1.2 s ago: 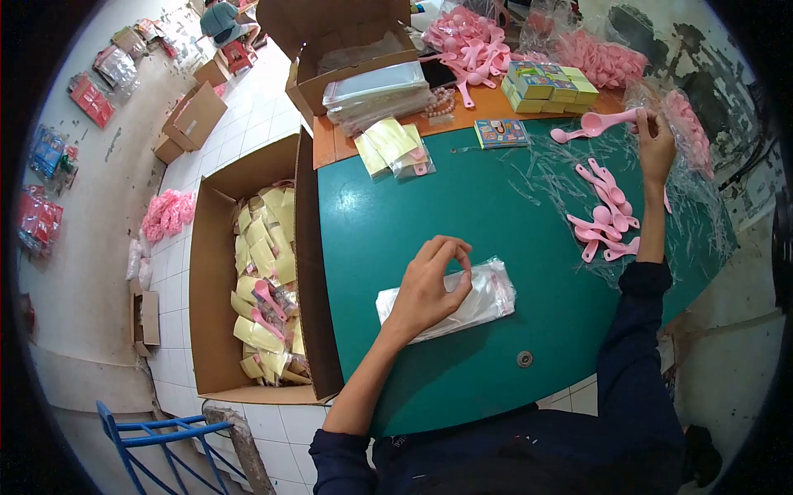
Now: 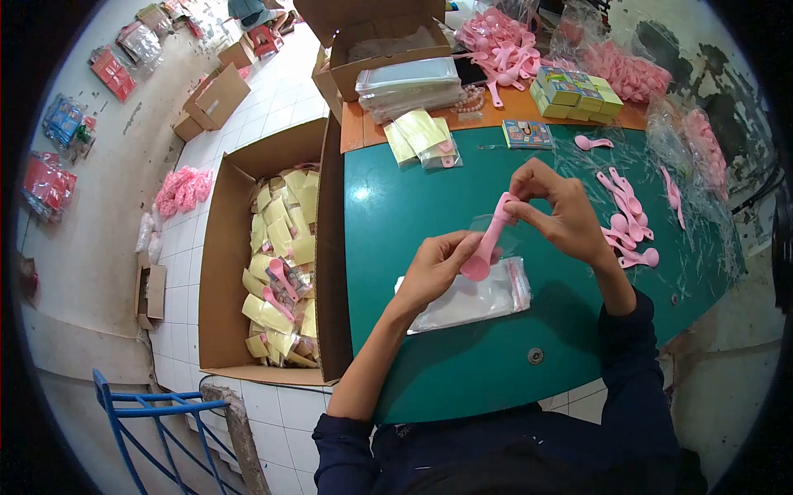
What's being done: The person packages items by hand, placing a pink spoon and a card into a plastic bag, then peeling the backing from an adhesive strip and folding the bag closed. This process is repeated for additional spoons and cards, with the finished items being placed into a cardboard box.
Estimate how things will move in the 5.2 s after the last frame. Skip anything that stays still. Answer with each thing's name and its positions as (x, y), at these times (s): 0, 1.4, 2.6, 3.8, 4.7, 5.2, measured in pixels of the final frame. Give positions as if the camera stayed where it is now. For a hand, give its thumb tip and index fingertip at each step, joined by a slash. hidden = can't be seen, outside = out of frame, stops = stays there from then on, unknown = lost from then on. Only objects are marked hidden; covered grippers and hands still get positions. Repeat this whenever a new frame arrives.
pink plastic spoon: (491, 238) (459, 275) (446, 279) (478, 219) (455, 246) (459, 228)
printed card with yellow back: (527, 132) (516, 207) (478, 241) (462, 202) (435, 203) (435, 204)
clear plastic bag: (486, 245) (464, 256) (460, 261) (475, 207) (440, 217) (440, 216)
left hand: (479, 239)/(491, 234) (466, 224)/(483, 223) (458, 233)/(455, 201) (447, 230)/(419, 182) (446, 244)/(422, 211) (432, 242)/(430, 211)
right hand: (509, 205)/(509, 194) (506, 182)/(484, 160) (478, 239)/(478, 224) (497, 194)/(502, 187) (460, 269)/(461, 259) (507, 256)/(511, 245)

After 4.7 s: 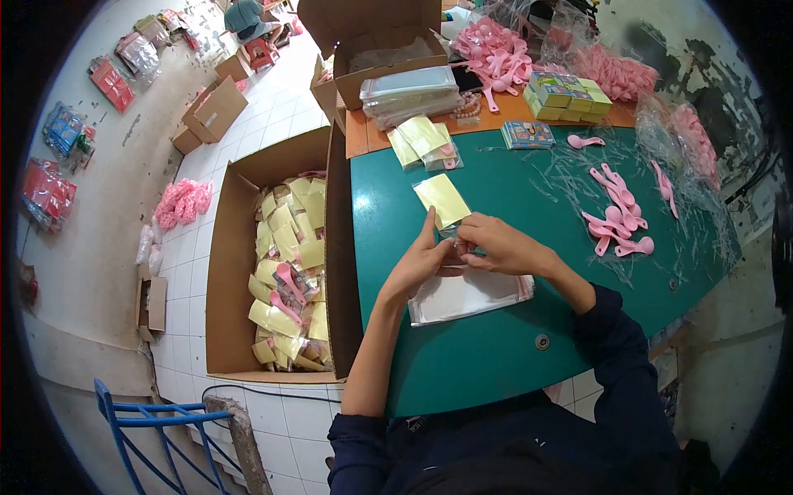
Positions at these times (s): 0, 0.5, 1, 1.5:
pink plastic spoon: (461, 240) (464, 223) (461, 219) (458, 211)
clear plastic bag: (446, 213) (446, 212) (444, 204) (438, 193)
left hand: (452, 238)/(428, 210) (439, 236)/(436, 208) (439, 230)/(453, 224) (443, 227)/(436, 225)
right hand: (466, 261)/(468, 251) (511, 243)/(514, 233) (491, 246)/(481, 207) (466, 209)/(466, 211)

